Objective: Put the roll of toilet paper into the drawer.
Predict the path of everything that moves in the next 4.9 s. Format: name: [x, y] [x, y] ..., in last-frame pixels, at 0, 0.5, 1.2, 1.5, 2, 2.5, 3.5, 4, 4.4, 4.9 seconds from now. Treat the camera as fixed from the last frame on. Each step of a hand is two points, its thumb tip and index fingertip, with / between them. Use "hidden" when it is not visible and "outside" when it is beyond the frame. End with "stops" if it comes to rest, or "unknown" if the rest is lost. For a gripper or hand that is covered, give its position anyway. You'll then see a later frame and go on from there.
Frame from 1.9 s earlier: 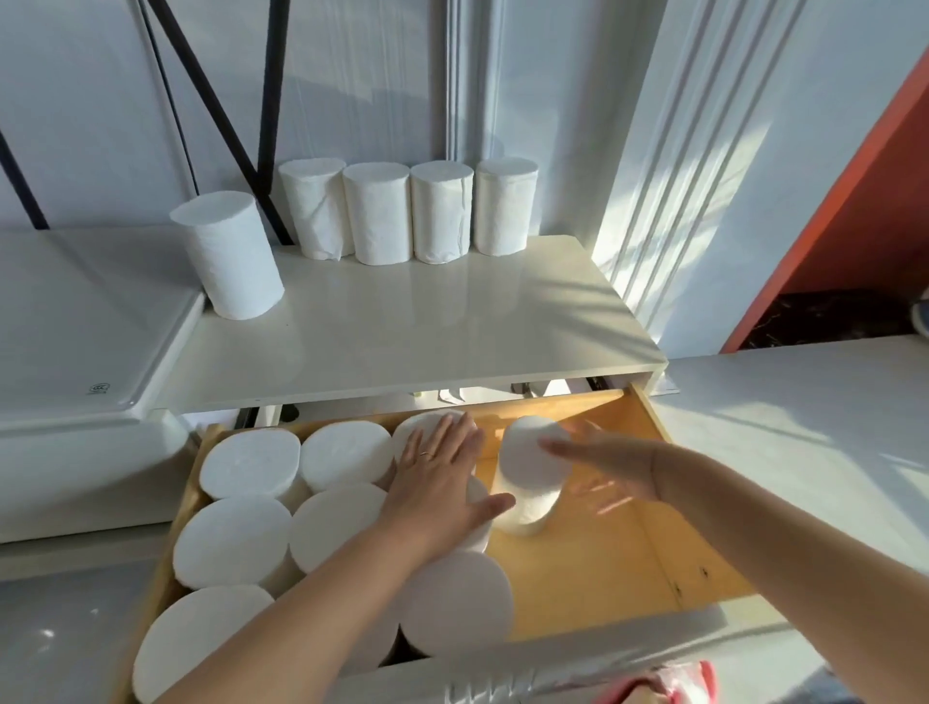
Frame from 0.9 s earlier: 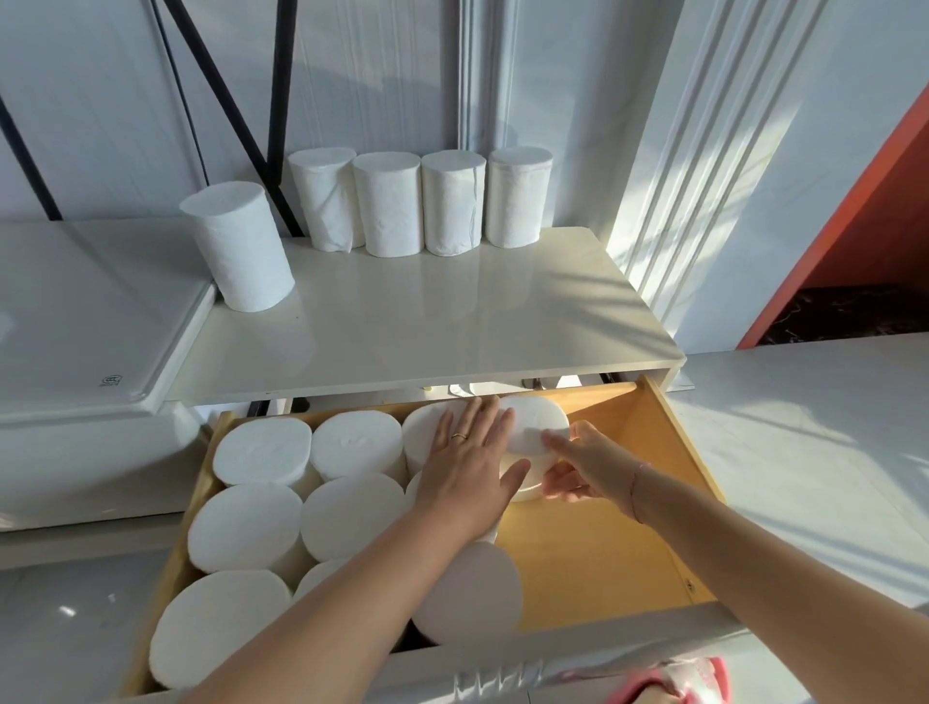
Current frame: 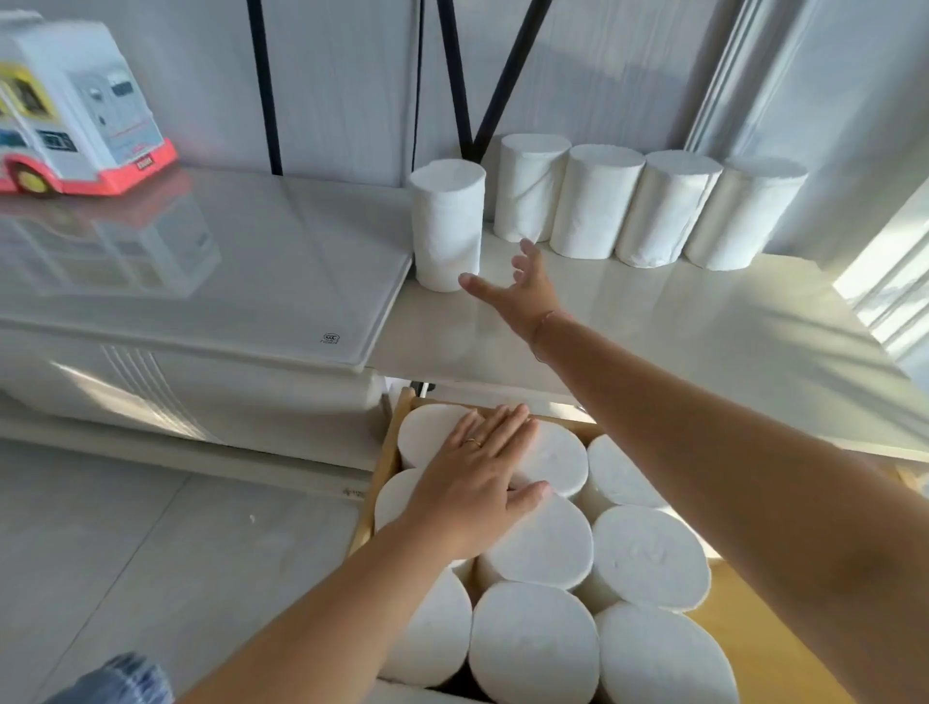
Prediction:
white toilet paper roll: [447, 225] [446, 222] [536, 304] [813, 473] [837, 583] [817, 577] [738, 584] [753, 594] stops
left hand: [545, 476]/[538, 407] [546, 470]/[537, 403] [544, 474]/[537, 410] [621, 508]/[610, 438] [765, 565]/[758, 482] [777, 574]/[759, 483] [761, 617]/[752, 485] [758, 558]/[760, 475] [801, 524]/[809, 456] [796, 509]/[801, 453]
right hand: [460, 274]/[520, 240] [417, 235]/[478, 184] [510, 333]/[527, 264] [806, 532]/[763, 425] [849, 647]/[828, 519] [833, 521]/[830, 480] [795, 575]/[758, 577] [800, 349]/[819, 336] [743, 250]/[812, 232] [719, 209]/[802, 191]

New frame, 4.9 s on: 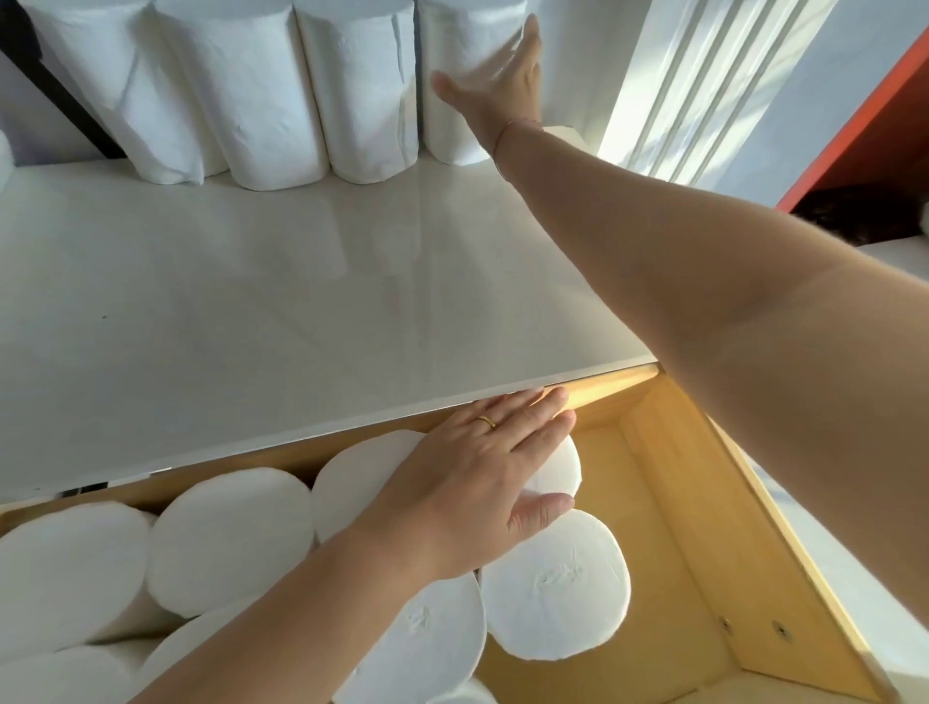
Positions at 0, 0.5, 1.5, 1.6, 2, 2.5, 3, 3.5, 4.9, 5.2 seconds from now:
white toilet paper roll: [469, 75] [475, 88] [704, 513] [665, 518] [642, 521] [678, 665] outside outside stops
white toilet paper roll: [363, 87] [363, 87] [363, 87] [363, 87] [363, 87] [363, 87] [363, 87] [363, 87] [611, 301] [727, 454]
left hand: [577, 483]/[577, 396] [578, 481]/[580, 396] [606, 613]/[561, 466] [627, 650]/[586, 491] [618, 661]/[591, 507] [600, 647]/[573, 500] [574, 614]/[557, 493] [399, 418]/[371, 342] [419, 422]/[384, 352] [746, 515]/[652, 386]
right hand: [431, 73]/[530, 29] [432, 77]/[516, 36] [706, 597]/[718, 402] [682, 595]/[672, 414] [617, 491]/[587, 418] [673, 649]/[658, 581] outside/[651, 701] [415, 195]/[469, 151] [570, 372]/[619, 221] [669, 527]/[733, 369]

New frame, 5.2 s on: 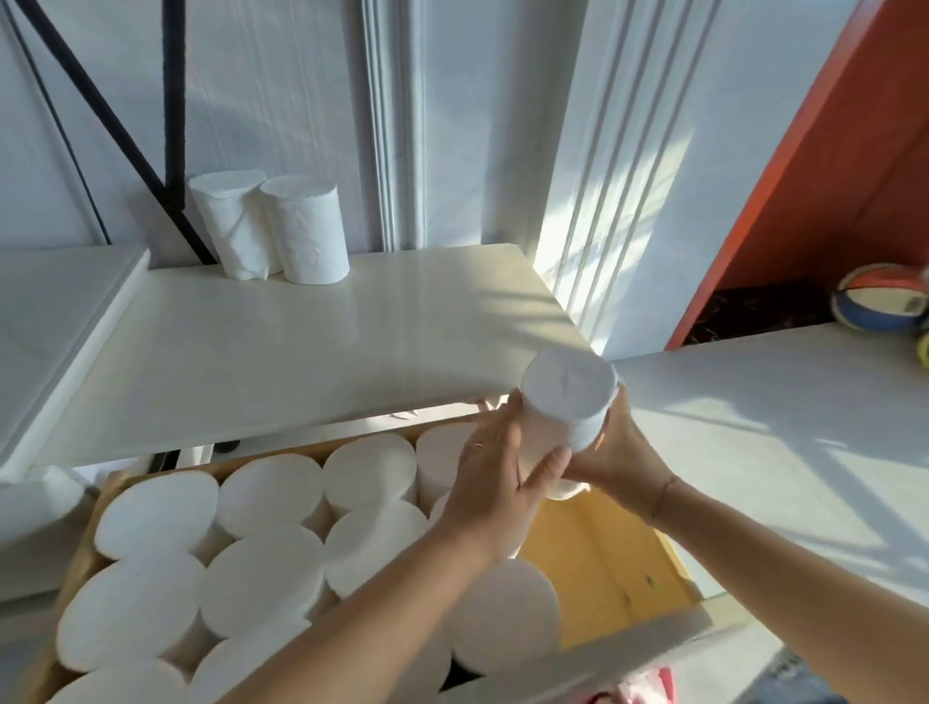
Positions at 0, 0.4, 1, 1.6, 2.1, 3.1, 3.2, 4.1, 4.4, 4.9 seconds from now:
white toilet paper roll: [563, 418] [545, 458] [546, 450] [528, 441] stops
white toilet paper roll: [306, 229] [306, 229] [306, 229] [306, 229] [306, 229] [316, 271] [338, 293] [574, 505] [570, 506] [559, 505]
left hand: [562, 442]/[523, 383] [538, 448]/[520, 405] [539, 464]/[527, 404] [448, 437]/[438, 387] [316, 419]/[294, 389] [313, 416]/[295, 391] [314, 418]/[298, 392] [578, 531]/[561, 438] [572, 528]/[552, 445] [546, 520]/[534, 445]
right hand: [533, 462]/[579, 378] [532, 490]/[568, 431] [551, 451]/[552, 450] [524, 420]/[534, 428] [308, 288]/[360, 259] [302, 308]/[327, 266] [326, 335]/[343, 286] [575, 498]/[570, 452] [555, 504]/[558, 513] [560, 502]/[591, 471]

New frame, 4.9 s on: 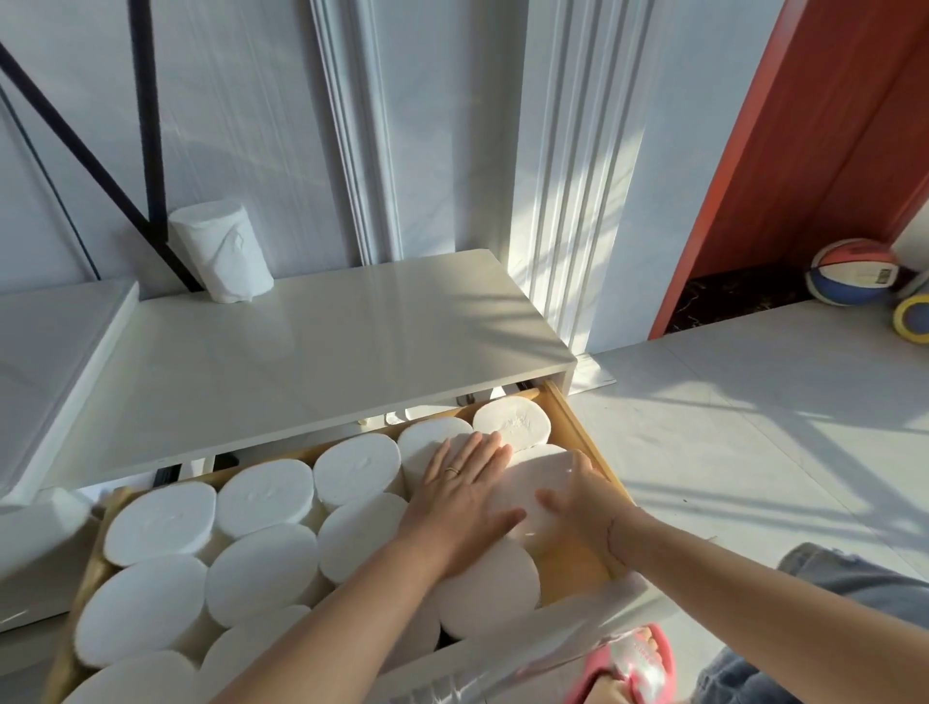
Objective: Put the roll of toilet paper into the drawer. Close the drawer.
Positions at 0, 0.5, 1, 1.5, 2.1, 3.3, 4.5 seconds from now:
white toilet paper roll with loose sheet: [222, 251] [222, 251] [222, 251] [220, 249] [199, 265] [590, 493] [573, 556]
left hand: [522, 501]/[508, 434] [330, 467]/[312, 406] [260, 426]/[247, 395] [269, 427]/[251, 400] [269, 427]/[250, 399] [591, 478]/[549, 403] [564, 561]/[549, 486]
right hand: [537, 485]/[566, 454] [347, 402]/[365, 355] [219, 302]/[276, 256] [219, 276]/[246, 250] [184, 294]/[202, 262] [596, 519]/[549, 465] [586, 556]/[594, 499]

